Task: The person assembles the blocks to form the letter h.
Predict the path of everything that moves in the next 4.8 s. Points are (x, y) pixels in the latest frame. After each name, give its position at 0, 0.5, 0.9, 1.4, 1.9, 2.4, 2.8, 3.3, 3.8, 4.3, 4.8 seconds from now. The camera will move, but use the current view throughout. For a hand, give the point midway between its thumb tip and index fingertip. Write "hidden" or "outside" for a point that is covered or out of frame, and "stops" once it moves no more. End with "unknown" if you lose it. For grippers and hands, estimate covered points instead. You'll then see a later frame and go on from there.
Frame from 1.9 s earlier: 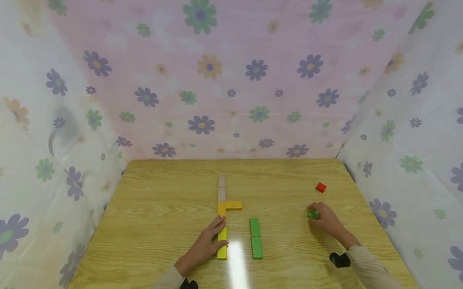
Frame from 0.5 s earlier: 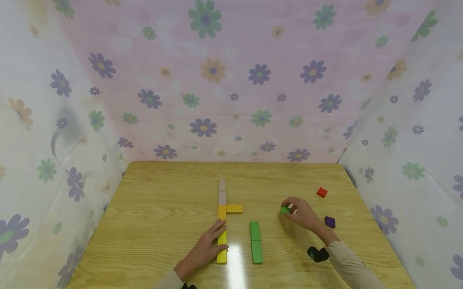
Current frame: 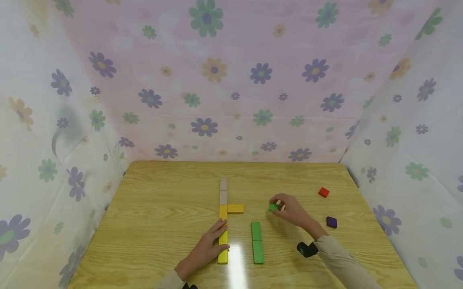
small green block: (273, 207) (262, 207) (255, 208) (247, 209) stops
right hand: (275, 208) (264, 209) (257, 210) (249, 211) (249, 210) (258, 208) (271, 207) (290, 208) (308, 211) (325, 217) (334, 224)

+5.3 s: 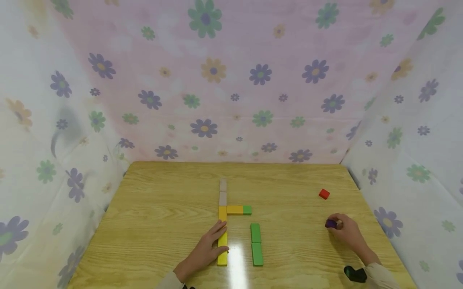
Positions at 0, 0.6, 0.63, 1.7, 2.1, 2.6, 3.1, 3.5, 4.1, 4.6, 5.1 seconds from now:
small purple block: (331, 224) (323, 218) (322, 218) (288, 209) (279, 208) (271, 208) (261, 209) (257, 210) stops
right hand: (333, 226) (325, 220) (324, 220) (291, 211) (281, 210) (273, 210) (264, 212) (261, 212) (258, 213) (257, 212) (262, 209)

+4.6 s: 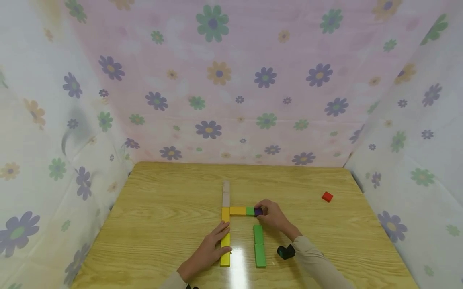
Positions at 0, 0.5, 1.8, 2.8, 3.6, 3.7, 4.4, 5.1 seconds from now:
small red block: (327, 196) (327, 196) (327, 196) (328, 196) (321, 198) (317, 199) (304, 202) (292, 204)
right hand: (260, 214) (265, 211) (307, 201) (330, 195) (325, 200) (322, 200) (308, 203) (296, 206)

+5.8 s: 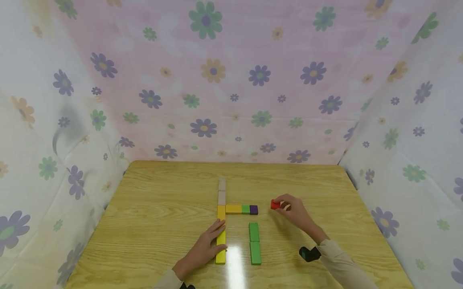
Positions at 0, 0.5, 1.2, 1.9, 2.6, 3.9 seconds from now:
small red block: (276, 205) (268, 208) (260, 214) (254, 217) stops
right hand: (279, 206) (272, 210) (264, 215) (257, 220) (258, 222) (257, 237)

